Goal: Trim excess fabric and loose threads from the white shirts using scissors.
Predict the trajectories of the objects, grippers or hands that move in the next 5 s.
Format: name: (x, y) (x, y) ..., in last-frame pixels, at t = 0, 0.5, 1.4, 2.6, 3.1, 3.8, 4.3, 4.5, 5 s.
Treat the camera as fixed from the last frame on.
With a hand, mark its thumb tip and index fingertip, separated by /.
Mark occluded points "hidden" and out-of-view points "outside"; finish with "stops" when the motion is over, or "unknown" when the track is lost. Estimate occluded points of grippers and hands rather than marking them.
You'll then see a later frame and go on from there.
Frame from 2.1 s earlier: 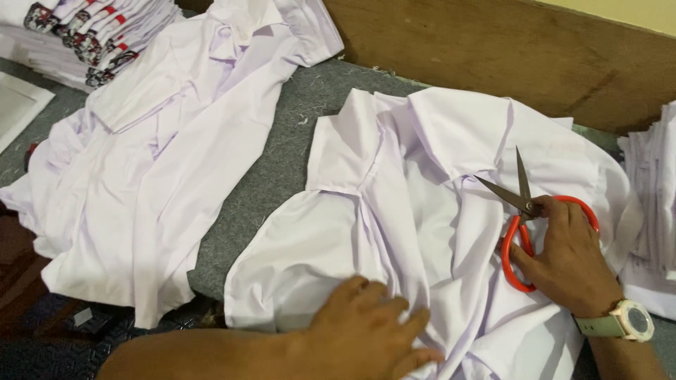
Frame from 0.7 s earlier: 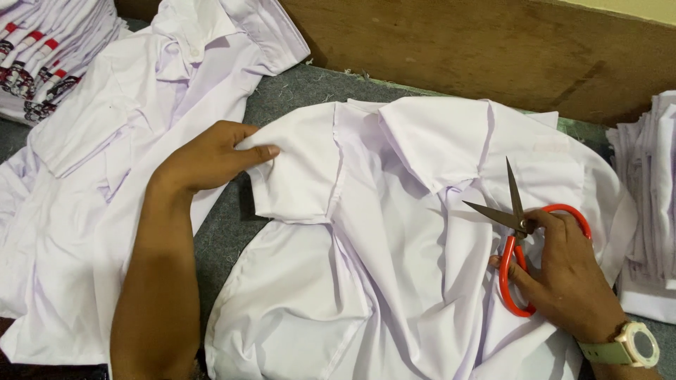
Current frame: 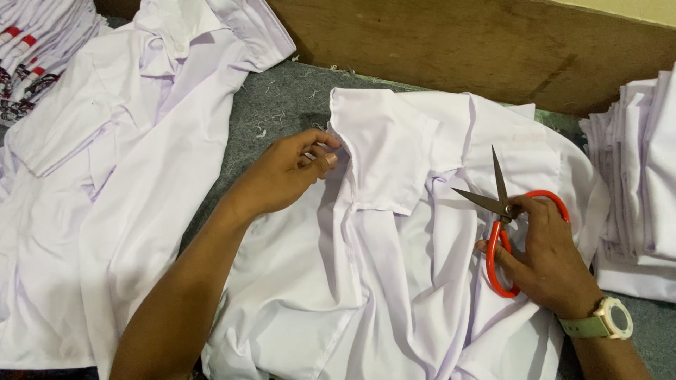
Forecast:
red-handled scissors: (507, 211) (503, 217) (476, 244) (535, 212) (522, 206) (518, 198) (521, 200) (519, 211) (494, 232)
white short-sleeved shirt: (407, 243) (402, 238) (392, 235) (390, 240) (392, 233) (390, 217) stops
left hand: (333, 159)/(340, 152) (312, 173)/(305, 149) (367, 207)/(386, 148) (382, 223)/(366, 185) (389, 172)/(378, 118) (416, 218)/(416, 215) (414, 200)/(414, 203) (425, 218)/(426, 189) (420, 205)/(424, 204)
right hand: (484, 248)/(508, 204) (483, 252)/(503, 205) (450, 288)/(477, 228) (509, 242)/(540, 204) (504, 236)/(531, 197) (504, 228)/(526, 192) (514, 226)/(525, 203) (523, 243)/(527, 201) (505, 254)/(501, 220)

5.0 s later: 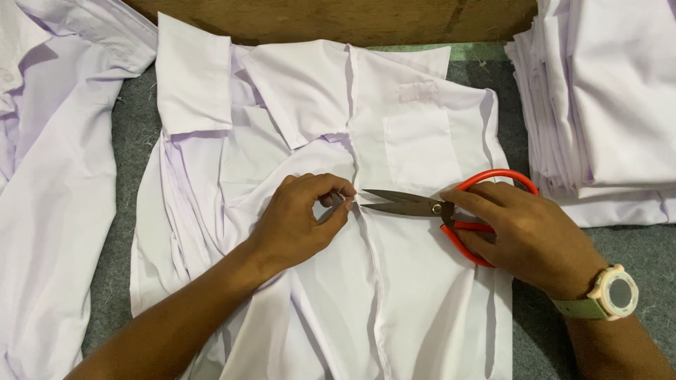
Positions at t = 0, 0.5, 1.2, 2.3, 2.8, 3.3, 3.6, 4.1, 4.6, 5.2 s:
red-handled scissors: (441, 210) (436, 212) (424, 211) (415, 209) (417, 212) (439, 216) (432, 219) (423, 218) (413, 218) (411, 218)
left hand: (348, 206)/(353, 204) (349, 204)/(347, 190) (353, 199)/(345, 189) (358, 200)/(349, 194) (350, 194)/(346, 189) (348, 195)/(354, 196) (352, 207)/(355, 202) (343, 208)/(346, 191) (347, 204)/(344, 195) (349, 206)/(344, 203)
right hand: (458, 231)/(447, 195) (455, 228)/(442, 196) (438, 226)/(432, 196) (429, 221)/(422, 196) (430, 226)/(421, 198) (452, 237)/(443, 199) (449, 239)/(437, 203) (438, 233)/(429, 204) (433, 229)/(420, 204) (428, 227)/(418, 204)

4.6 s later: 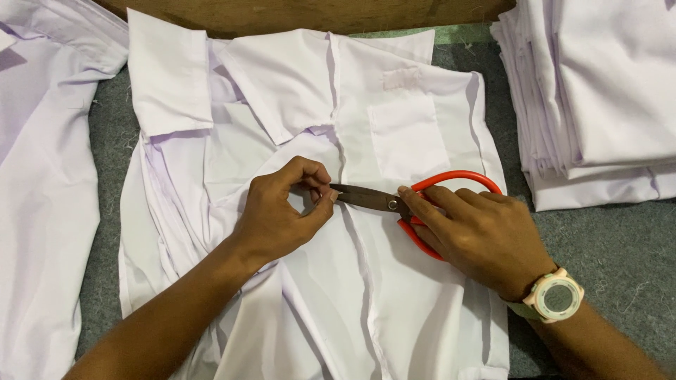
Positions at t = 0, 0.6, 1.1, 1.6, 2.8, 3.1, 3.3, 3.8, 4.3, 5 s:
red-handled scissors: (399, 205) (397, 205) (394, 204) (397, 204) (437, 205) (420, 207) (414, 207) (401, 207) (400, 205) (395, 206)
left hand: (332, 194)/(327, 186) (333, 196)/(327, 193) (335, 198)/(327, 194) (332, 192)/(323, 188) (340, 211)/(339, 201) (325, 203)/(329, 206) (324, 200)/(331, 201) (329, 198)/(336, 200) (328, 199)/(335, 202) (331, 201)/(337, 205)
right hand: (421, 215)/(406, 191) (415, 214)/(404, 190) (414, 214)/(401, 188) (412, 214)/(405, 189) (450, 231)/(440, 188) (436, 228)/(423, 192) (432, 224)/(416, 190) (415, 219)/(406, 192) (420, 213)/(407, 191) (412, 215)/(401, 190)

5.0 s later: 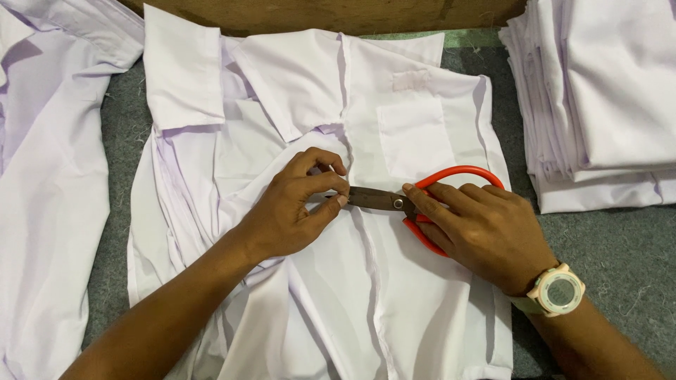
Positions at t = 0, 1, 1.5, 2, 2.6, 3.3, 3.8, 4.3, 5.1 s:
red-handled scissors: (405, 204) (441, 179) (442, 179) (456, 170) (481, 155) (470, 130) (455, 135) (446, 130) (497, 105)
white short-sleeved shirt: (327, 208) (327, 208) (327, 208) (327, 208) (327, 208) (335, 201) (334, 196) (336, 194) (337, 203)
left hand: (342, 197)/(347, 201) (297, 322)/(310, 318) unknown
right hand: (421, 213)/(411, 188) (458, 199)/(448, 163) (459, 201)/(452, 166) (469, 194)/(469, 157) (482, 182)/(490, 147) (473, 157)/(481, 123) (456, 160)/(461, 127) (446, 155)/(449, 121) (489, 134)/(506, 96)

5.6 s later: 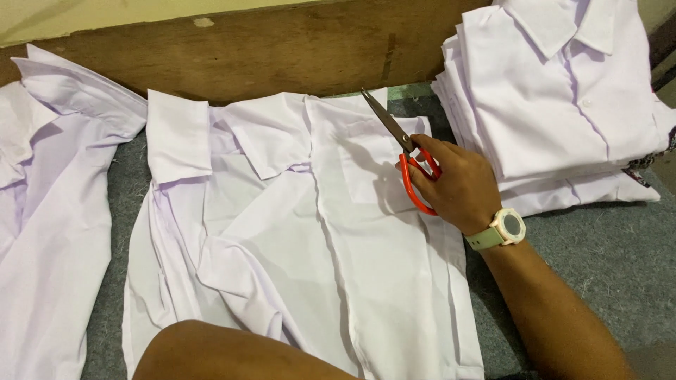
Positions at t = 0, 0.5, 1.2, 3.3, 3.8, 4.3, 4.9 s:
red-handled scissors: (408, 146) (405, 144) (406, 138) (408, 129) (400, 131) (392, 139) (386, 141)
white short-sleeved shirt: (303, 241) (303, 241) (303, 241) (301, 232) (298, 232) (299, 233) (284, 237)
right hand: (410, 167)/(414, 139) (408, 164)/(411, 136) (408, 158)/(411, 135) (410, 148)/(410, 124) (396, 151)/(405, 124) (389, 157)/(393, 127) (384, 159)/(389, 135)

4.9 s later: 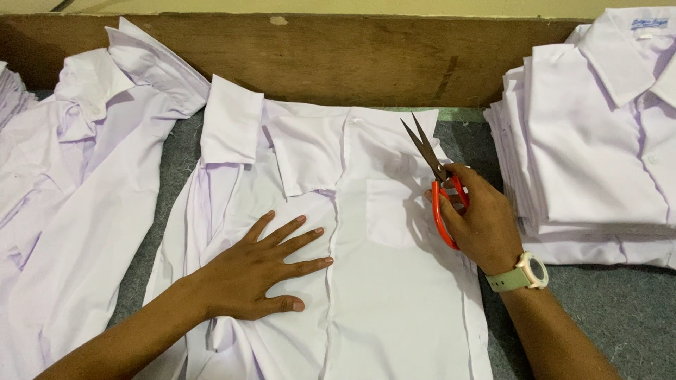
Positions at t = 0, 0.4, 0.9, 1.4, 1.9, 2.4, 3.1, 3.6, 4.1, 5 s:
red-handled scissors: (441, 174) (439, 173) (451, 164) (444, 173) (438, 179) (441, 189) (434, 190) (434, 189) (432, 187) (441, 176)
white short-sleeved shirt: (322, 253) (322, 252) (320, 241) (319, 235) (315, 237) (314, 236) (316, 235) (316, 234) (315, 234) (316, 246)
left hand: (304, 304)/(332, 261) (378, 301)/(372, 288) (394, 165)/(400, 147) (391, 162)/(395, 158) (382, 147)/(387, 152) (387, 151)/(393, 156) (388, 143)/(389, 149) (390, 143)/(391, 149) (392, 143)/(393, 150) (256, 269)/(260, 280)
right hand: (436, 193)/(445, 169) (435, 194)/(445, 166) (443, 185)/(457, 156) (439, 190)/(450, 161) (436, 198)/(445, 180) (438, 205)/(449, 191) (433, 212)/(446, 185) (435, 212)/(444, 185) (435, 210)/(443, 183) (445, 203)/(450, 175)

